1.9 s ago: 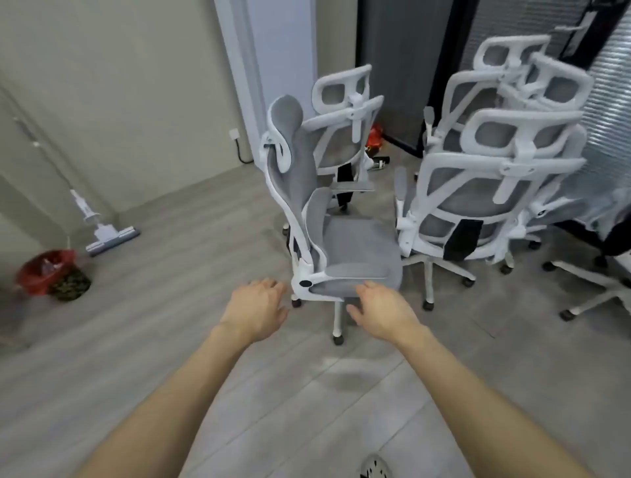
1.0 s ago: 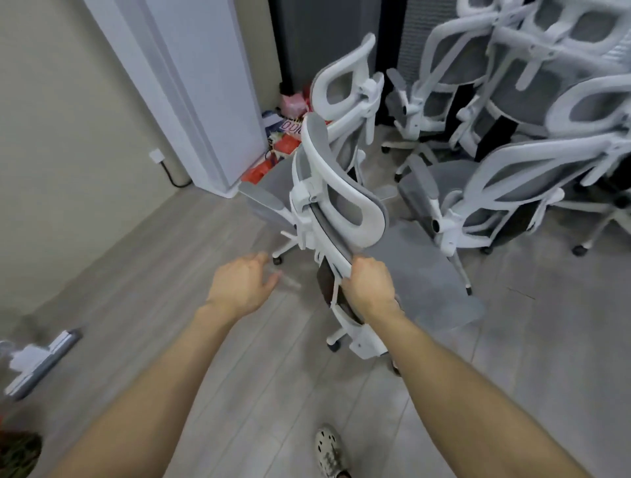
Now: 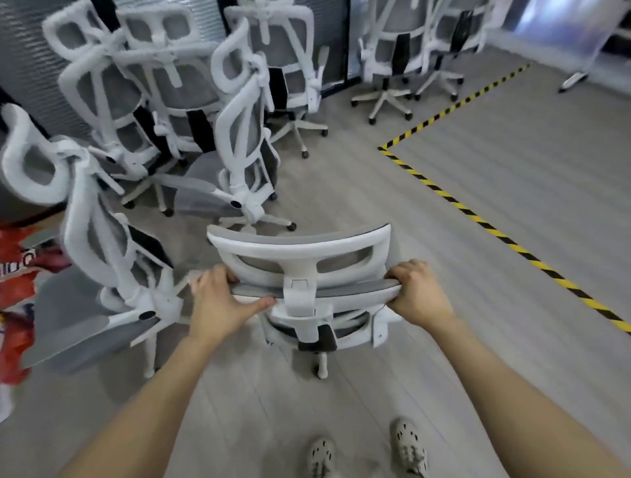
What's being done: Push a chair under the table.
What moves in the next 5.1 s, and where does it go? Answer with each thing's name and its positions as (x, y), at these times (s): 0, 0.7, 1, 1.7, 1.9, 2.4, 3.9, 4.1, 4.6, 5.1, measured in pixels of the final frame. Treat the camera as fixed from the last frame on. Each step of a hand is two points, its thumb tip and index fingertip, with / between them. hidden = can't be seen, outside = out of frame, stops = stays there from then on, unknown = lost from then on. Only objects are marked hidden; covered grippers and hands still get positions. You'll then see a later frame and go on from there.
white office chair with grey mesh: (314, 301) (467, 326) (562, 327) outside outside outside outside outside outside outside
left hand: (278, 298)/(237, 284) (422, 303)/(377, 230) (507, 300)/(458, 218) outside outside outside outside outside outside outside
right hand: (394, 300)/(391, 290) (537, 340)/(598, 313) outside outside outside outside outside outside outside outside

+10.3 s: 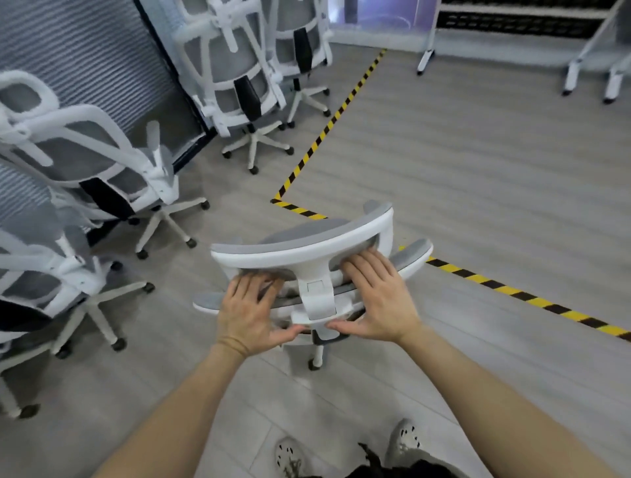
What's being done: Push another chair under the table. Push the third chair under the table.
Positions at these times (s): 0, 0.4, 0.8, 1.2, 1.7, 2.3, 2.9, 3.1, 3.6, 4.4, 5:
white office chair with grey mesh: (314, 296) (437, 259) (558, 205) outside outside outside outside outside outside hidden hidden
left hand: (301, 318)/(276, 283) (450, 266)/(422, 229) (575, 197)/(556, 161) outside outside outside outside outside outside outside (568, 165)/(554, 182)
right hand: (327, 317)/(347, 263) (483, 269)/(507, 223) (615, 201)/outside outside outside outside outside outside outside outside (515, 124)/(493, 129)

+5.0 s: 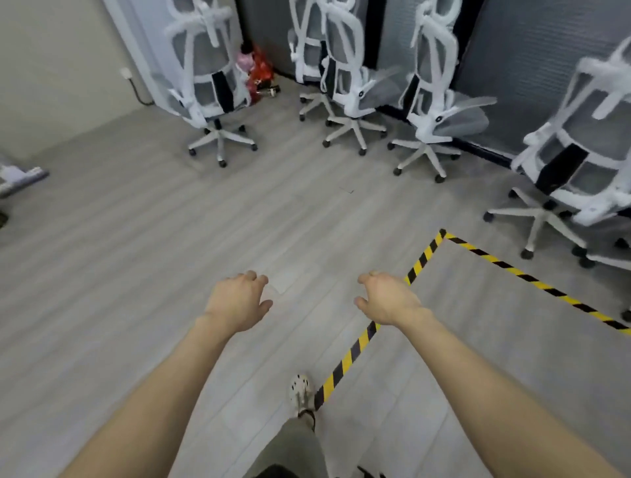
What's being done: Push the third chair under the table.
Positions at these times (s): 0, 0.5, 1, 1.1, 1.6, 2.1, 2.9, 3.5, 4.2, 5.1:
white office chair with grey mesh: (207, 81) (207, 81) (207, 81) (207, 81) (207, 81) (213, 91) (217, 112) (220, 146) (269, 195) (384, 301)
left hand: (272, 299)/(262, 280) (230, 166)/(223, 158) (201, 95)/(194, 91) (195, 84)/(187, 81) (193, 50)/(186, 48) (208, 27)/(188, 20) (228, 40)/(204, 37) (231, 59)/(216, 60) (274, 98)/(280, 108) (374, 200)/(412, 212)
right hand: (358, 295)/(365, 283) (283, 155)/(290, 151) (245, 85)/(249, 84) (236, 74)/(240, 73) (221, 40)/(223, 39) (209, 22)/(210, 13) (228, 36)/(218, 25) (229, 53)/(205, 51) (264, 92)/(243, 98) (358, 196)/(365, 222)

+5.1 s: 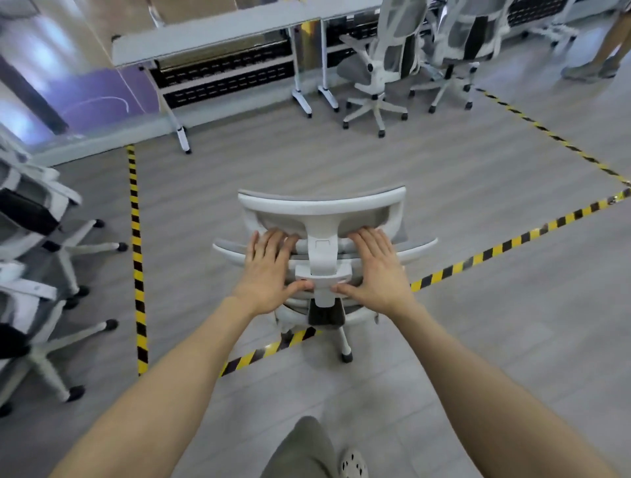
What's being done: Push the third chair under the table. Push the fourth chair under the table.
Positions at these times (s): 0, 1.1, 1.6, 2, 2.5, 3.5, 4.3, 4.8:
white office chair with grey mesh: (323, 271) (296, 102) (293, 66) (294, 49) (298, 34) hidden hidden hidden
white office chair with grey mesh: (30, 207) (30, 207) (30, 207) (30, 207) (30, 207) (30, 207) (30, 207) outside
left hand: (312, 280)/(294, 235) (288, 80)/(275, 60) (285, 40)/(273, 25) (288, 17)/(274, 10) (284, 22)/(277, 18) (170, 115)/(157, 122) outside outside
right hand: (332, 284)/(353, 233) (302, 75)/(307, 53) (295, 39)/(302, 23) (295, 23)/(301, 11) (301, 14)/(301, 5) (183, 90)/(180, 92) (23, 130)/(21, 129) outside

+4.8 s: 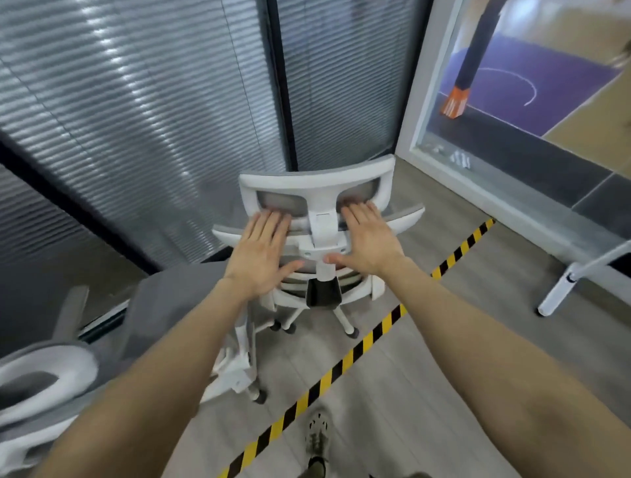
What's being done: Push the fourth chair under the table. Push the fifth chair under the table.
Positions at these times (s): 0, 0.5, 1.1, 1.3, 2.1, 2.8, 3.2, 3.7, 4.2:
white office chair with grey mesh: (320, 246) (338, 249) (434, 274) (484, 290) outside outside outside outside outside
left hand: (304, 256)/(282, 216) (335, 253)/(313, 215) (439, 278)/(428, 229) (495, 296)/(486, 246) outside outside outside outside outside
right hand: (323, 259)/(347, 209) (345, 263)/(369, 213) (450, 289)/(492, 253) (505, 310)/(558, 276) outside outside outside outside outside

